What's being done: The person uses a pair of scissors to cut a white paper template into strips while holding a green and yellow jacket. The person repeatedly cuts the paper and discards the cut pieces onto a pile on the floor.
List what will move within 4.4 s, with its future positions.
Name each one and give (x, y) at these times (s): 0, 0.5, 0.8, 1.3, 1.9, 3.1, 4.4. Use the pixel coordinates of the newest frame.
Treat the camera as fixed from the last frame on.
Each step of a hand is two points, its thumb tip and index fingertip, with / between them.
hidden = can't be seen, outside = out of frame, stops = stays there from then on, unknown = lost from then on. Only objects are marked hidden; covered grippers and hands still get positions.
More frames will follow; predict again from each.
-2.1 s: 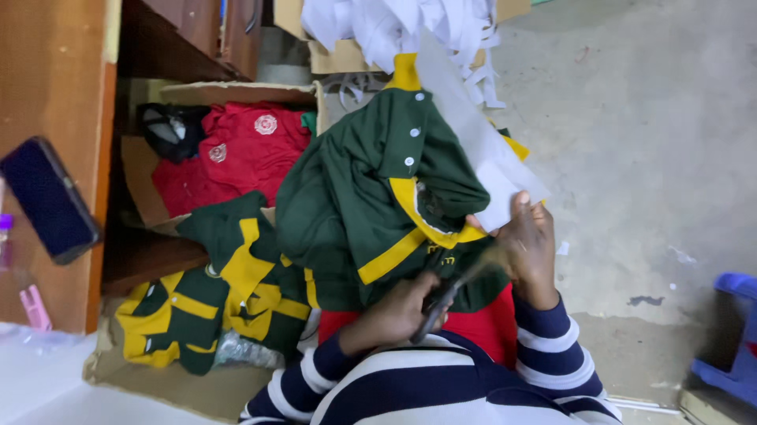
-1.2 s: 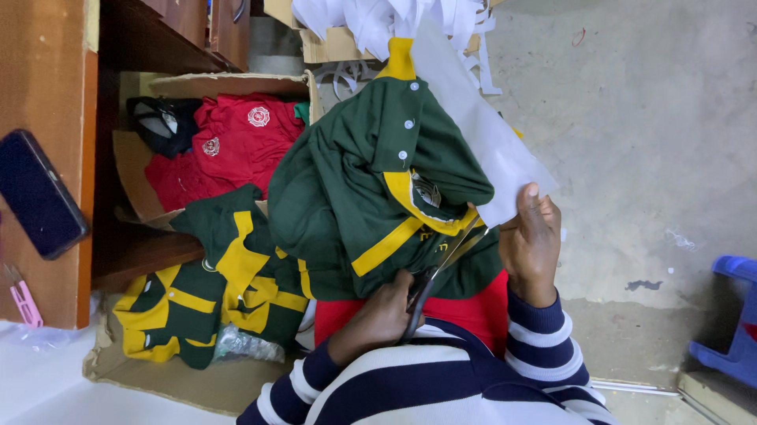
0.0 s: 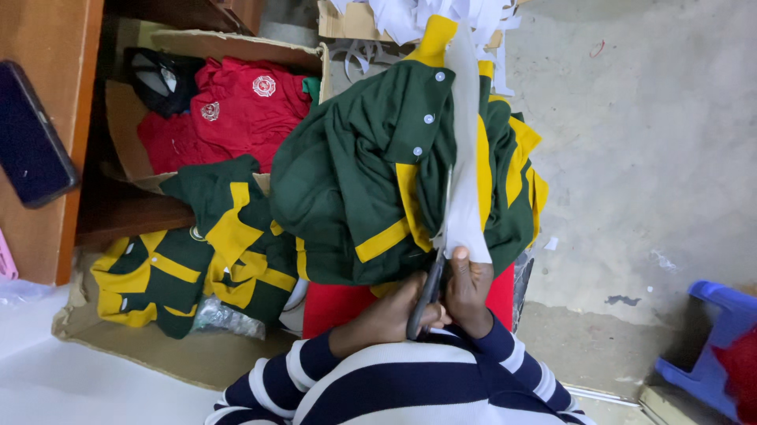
black-handled scissors: (441, 246) (440, 219) (433, 190) (424, 177) (412, 216) (320, 120) (206, 207)
green and yellow polo shirt: (373, 171) (369, 170) (366, 173) (370, 172) (379, 149) (388, 151) (233, 229)
white backing paper piece: (465, 153) (462, 158) (458, 161) (448, 184) (444, 216) (454, 181) (481, 147)
left hand: (449, 314)/(441, 309) (445, 277)/(446, 274) (439, 250)/(438, 248) (427, 232)/(407, 214) (383, 261)/(367, 238) (329, 165)/(304, 150) (214, 245)/(201, 238)
right hand: (467, 253)/(453, 236) (462, 278)/(441, 271) (452, 270)/(435, 267) (436, 283)/(432, 280) (453, 229)/(450, 225) (514, 194)/(513, 193) (541, 180)/(537, 175)

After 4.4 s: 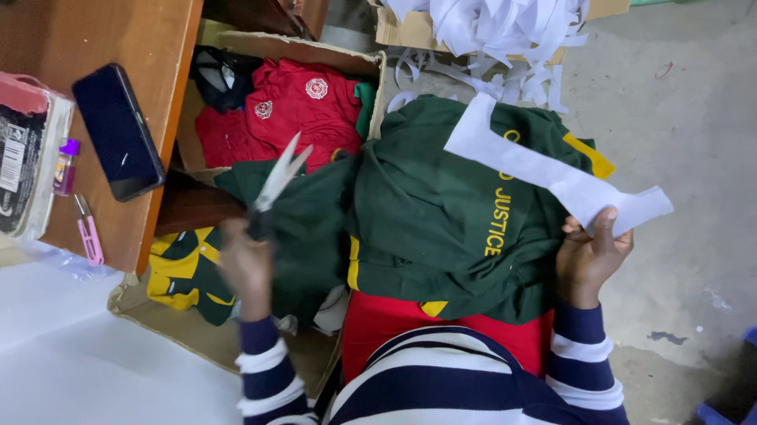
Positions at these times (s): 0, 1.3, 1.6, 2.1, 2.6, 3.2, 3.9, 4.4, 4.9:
black-handled scissors: (263, 205) (499, 213) (417, 212) (366, 180) (446, 212) (316, 132) (524, 214) (409, 167) (539, 194)
green and yellow polo shirt: (455, 213) (459, 200) (461, 206) (459, 203) (445, 200) (437, 192) (429, 186) (432, 173) (425, 180)
white backing paper piece: hidden hidden hidden hidden hidden (480, 228) (548, 154) (520, 205) (536, 213)
left hand: (266, 243)/(255, 235) (507, 276)/(487, 233) (454, 259)/(429, 229) (424, 240)/(415, 203) (480, 293)/(487, 250) (402, 194)/(386, 171) (505, 256)/(497, 231) (447, 222)/(425, 199) (514, 244)/(496, 224)
right hand: (613, 214)/(605, 207) (545, 222)/(549, 218) (497, 254)/(474, 252) (446, 295)/(437, 284) (464, 220)/(462, 191) (476, 229)/(472, 228) (550, 183)/(546, 194) (522, 212)/(523, 209) (510, 235)/(516, 226)

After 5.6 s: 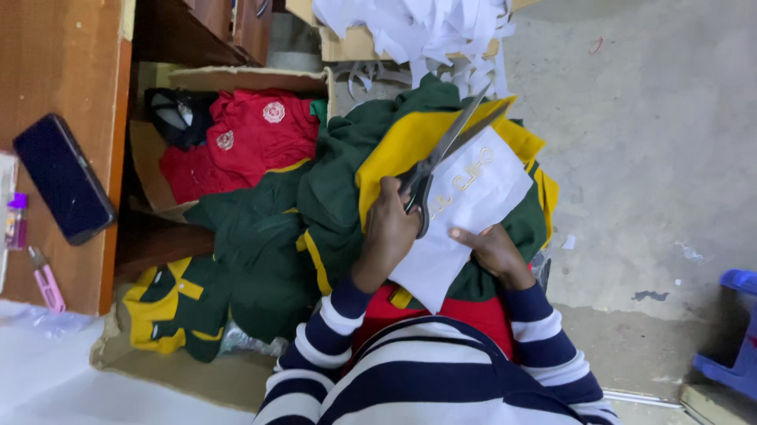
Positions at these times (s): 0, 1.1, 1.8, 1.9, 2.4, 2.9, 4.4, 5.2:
black-handled scissors: (427, 168) (511, 258) (520, 265) (521, 264) (516, 281) (409, 315) (429, 267) (455, 220)
green and yellow polo shirt: (378, 177) (388, 183) (395, 177) (394, 178) (395, 179) (395, 180) (389, 175) (392, 171)
white backing paper piece: (464, 210) (471, 199) (477, 198) (480, 197) (487, 195) (479, 215) (480, 206) (475, 215)
left hand: (416, 218)/(405, 197) (464, 251)/(467, 246) (474, 251)/(476, 252) (471, 254)/(473, 256) (476, 269)/(476, 268) (419, 347)/(410, 329) (415, 315)/(417, 297) (447, 258)/(432, 254)
right hand: (444, 232)/(445, 225) (459, 153)/(491, 159) (492, 138)/(498, 138) (499, 136)/(504, 136) (489, 203)/(485, 231) (460, 240)/(455, 243) (453, 257)/(450, 264) (445, 269)/(452, 279)

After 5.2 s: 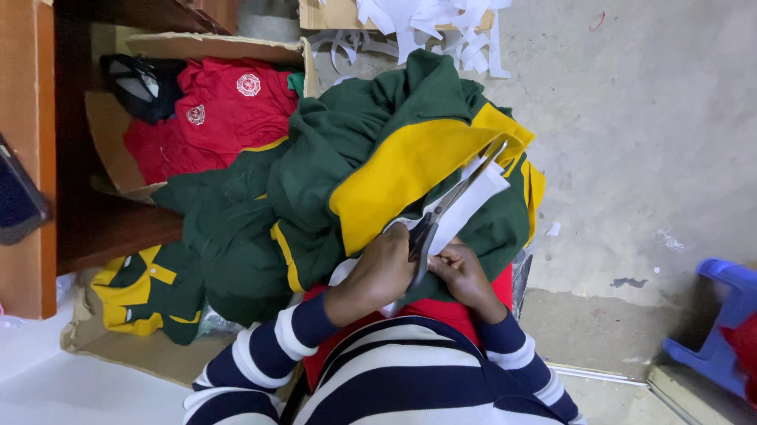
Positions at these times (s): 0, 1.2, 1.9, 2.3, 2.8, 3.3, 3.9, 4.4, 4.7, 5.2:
black-handled scissors: (433, 217) (344, 245) (273, 97) (273, 100) (221, 181) (381, 257) (411, 107) (242, 140) (415, 182) (428, 222)
green and yellow polo shirt: (369, 159) (370, 149) (389, 132) (387, 125) (364, 144) (354, 162) (352, 155) (380, 163) (366, 161) (377, 158)
white backing paper piece: (455, 210) (425, 219) (375, 163) (375, 157) (359, 207) (414, 158) (473, 136) (442, 97) (503, 127) (522, 119)
left hand: (422, 258)/(407, 252) (360, 287)/(343, 266) (297, 129)/(278, 111) (304, 145)/(287, 132) (276, 224)/(256, 210) (410, 262)/(397, 243) (440, 136)/(412, 112) (321, 172)/(317, 165) (440, 230)/(420, 203) (437, 284)/(427, 256)
right hand: (422, 265)/(428, 276) (520, 134)/(505, 144) (498, 156)/(492, 145) (453, 182)/(458, 166) (442, 157)/(432, 136) (491, 119)/(485, 133) (471, 205)/(470, 200) (523, 171)/(502, 177) (511, 185)/(500, 199) (525, 185)/(514, 203)

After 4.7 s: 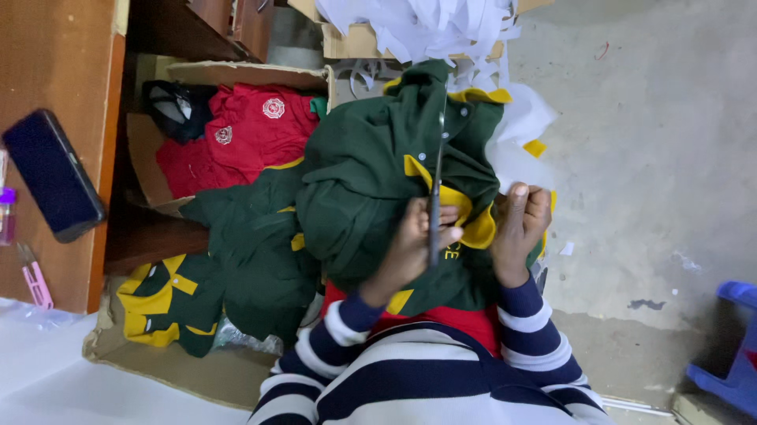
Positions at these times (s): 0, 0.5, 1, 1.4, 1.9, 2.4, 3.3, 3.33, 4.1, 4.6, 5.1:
black-handled scissors: (435, 191) (449, 228) (462, 259) (462, 236) (426, 241) (423, 278) (434, 212) (435, 209) (411, 229) (418, 242) (408, 221)
white backing paper piece: (518, 139) (536, 132) (535, 137) (531, 150) (526, 168) (515, 185) (484, 191) (483, 191) (468, 245) (436, 252) (439, 243)
left hand: (460, 236)/(439, 211) (458, 287)/(448, 261) (454, 316)/(444, 303) (456, 282)/(438, 260) (394, 287)/(384, 257) (410, 328)/(397, 318) (437, 266)/(434, 273) (433, 262)/(429, 271) (384, 262)/(370, 247) (391, 296)/(379, 266) (399, 261)/(380, 246)
right hand: (528, 192)/(517, 207) (541, 192)/(531, 209) (541, 197)/(530, 214) (525, 220)/(511, 233) (492, 252)/(512, 221) (467, 273)/(482, 240) (439, 295)/(439, 299) (438, 296)/(437, 301) (483, 237)/(503, 197) (452, 261)/(455, 259) (473, 244)/(472, 242)

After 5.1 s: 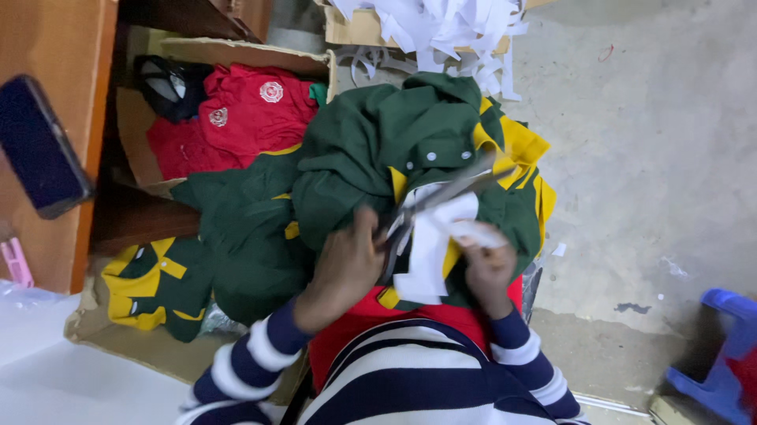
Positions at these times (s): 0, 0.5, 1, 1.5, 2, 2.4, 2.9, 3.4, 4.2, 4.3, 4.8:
black-handled scissors: (406, 215) (359, 154) (164, 255) (294, 191) (343, 204) (431, 175) (348, 155) (329, 157) (319, 150) (311, 153) (320, 177)
green and yellow polo shirt: (390, 165) (398, 169) (193, 273) (227, 244) stops
green and yellow polo shirt: (463, 277) (463, 277) (463, 277) (463, 277) (415, 187) (411, 203) (446, 200) (423, 204) (374, 179) stops
white backing paper piece: (435, 238) (565, 144) (507, 120) outside hidden hidden hidden hidden hidden hidden hidden
left hand: (395, 255)/(376, 239) (352, 196)/(340, 167) (157, 308)/(135, 299) (300, 232)/(287, 221) (353, 244)/(342, 229) (454, 224)/(426, 200) (393, 217)/(386, 196) (391, 217)/(369, 201) (366, 209)/(347, 188) (359, 210)/(349, 198) (362, 258)/(360, 212)
right hand: (469, 242)/(468, 239) (530, 215)/(525, 221) (525, 161)/(518, 151) outside (508, 134)/(523, 142) (501, 186)/(496, 181) (506, 196)/(494, 199) (479, 188)/(488, 151) (415, 215)/(402, 203) (405, 215)/(394, 205) (404, 260)/(398, 261)

